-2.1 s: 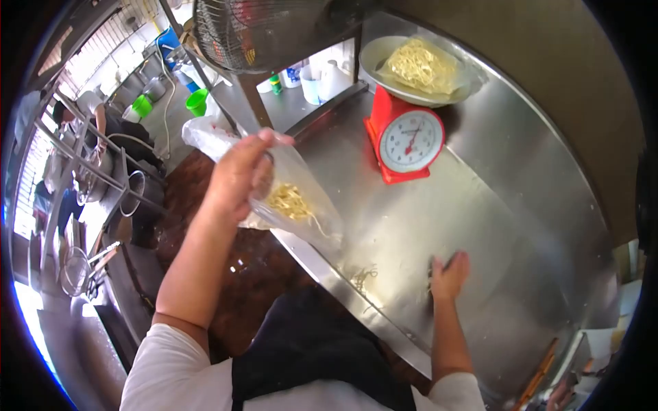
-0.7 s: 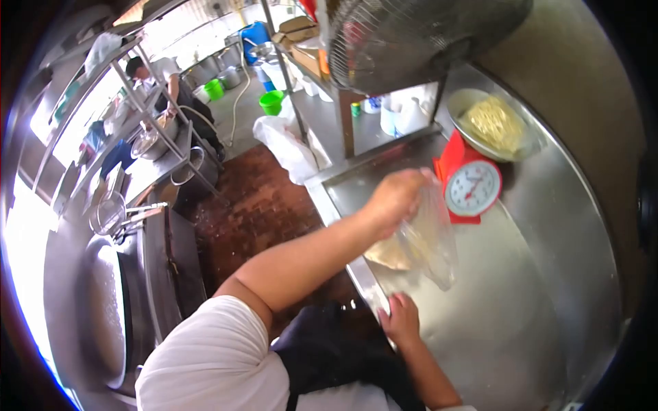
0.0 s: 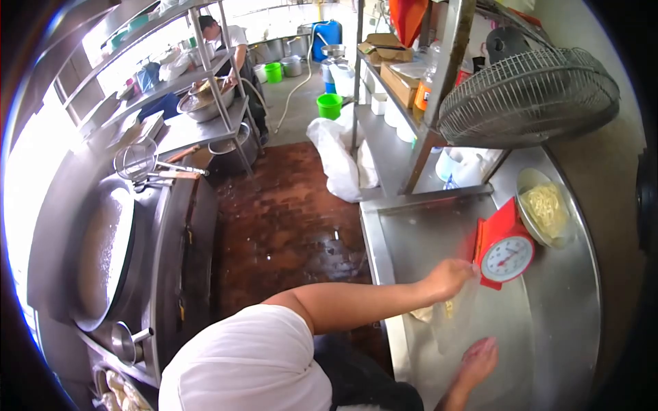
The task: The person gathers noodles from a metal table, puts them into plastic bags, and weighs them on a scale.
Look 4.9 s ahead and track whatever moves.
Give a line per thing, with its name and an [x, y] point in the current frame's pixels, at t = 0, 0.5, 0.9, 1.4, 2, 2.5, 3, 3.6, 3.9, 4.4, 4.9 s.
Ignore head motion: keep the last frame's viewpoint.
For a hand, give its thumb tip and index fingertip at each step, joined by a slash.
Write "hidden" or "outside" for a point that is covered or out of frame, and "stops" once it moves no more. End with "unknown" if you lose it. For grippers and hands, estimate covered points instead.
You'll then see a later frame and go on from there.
clear plastic bag of noodles: [450, 310] [449, 297] [452, 305] [457, 319] [413, 307] [416, 309] [412, 308] [409, 308] [407, 306] [397, 300] [403, 303]
left hand: [478, 266]/[472, 279] [458, 253]/[461, 260] [470, 262]/[470, 274] [480, 299]/[479, 303] [394, 280]/[397, 286] [406, 283]/[406, 289] [395, 286]/[395, 288] [391, 287]/[395, 287] [402, 283]/[400, 287] [393, 278]/[393, 281] [400, 282]/[398, 286]
right hand: [486, 341]/[476, 348] [474, 291]/[474, 293] [432, 345]/[436, 337] [451, 332]/[456, 329] [526, 320]/[529, 319] [519, 306]/[528, 299] [524, 292]/[529, 288] [530, 325]/[528, 327] [522, 321]/[521, 321] [546, 336]/[542, 339] [550, 362]/[554, 360]

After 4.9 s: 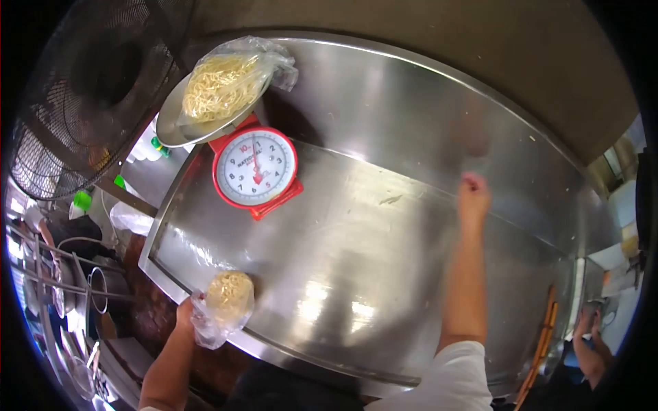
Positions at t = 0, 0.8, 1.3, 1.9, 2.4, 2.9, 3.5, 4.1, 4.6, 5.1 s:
clear plastic bag of noodles: [225, 303] [232, 299] [235, 295] [175, 331] [187, 341] [216, 346] [183, 341] [216, 308] [200, 312] [199, 354]
left hand: [198, 295]/[204, 297] [201, 298]/[205, 300] [201, 293]/[209, 295] [149, 302]/[160, 303] [158, 316]/[177, 322] [175, 329]/[185, 321] [137, 318]/[151, 312] [221, 340]/[192, 299] [189, 313]/[195, 298] [182, 347]/[195, 339]
right hand: [464, 183]/[467, 176] [452, 197]/[468, 198] [341, 209]/[358, 189] [273, 365]/[274, 342] [338, 346]/[349, 354] [193, 293]/[192, 302] [200, 347]/[200, 330] [234, 336]/[235, 305] [211, 362]/[216, 334] [202, 371]/[209, 345]

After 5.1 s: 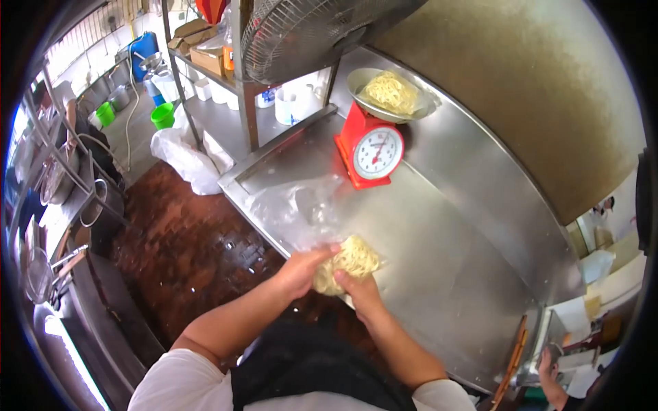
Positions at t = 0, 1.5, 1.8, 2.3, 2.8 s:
clear plastic bag of noodles: [337, 257] [363, 276] [381, 288] [299, 333] [275, 335]
left hand: [333, 243]/[339, 243] [360, 240]/[363, 259] [407, 268]/[402, 273] [328, 333]/[331, 325] [258, 297]/[259, 288]
right hand: [336, 274]/[340, 254] [430, 308]/[418, 308] [453, 306]/[449, 296] [361, 325]/[362, 324] [272, 326]/[288, 341]

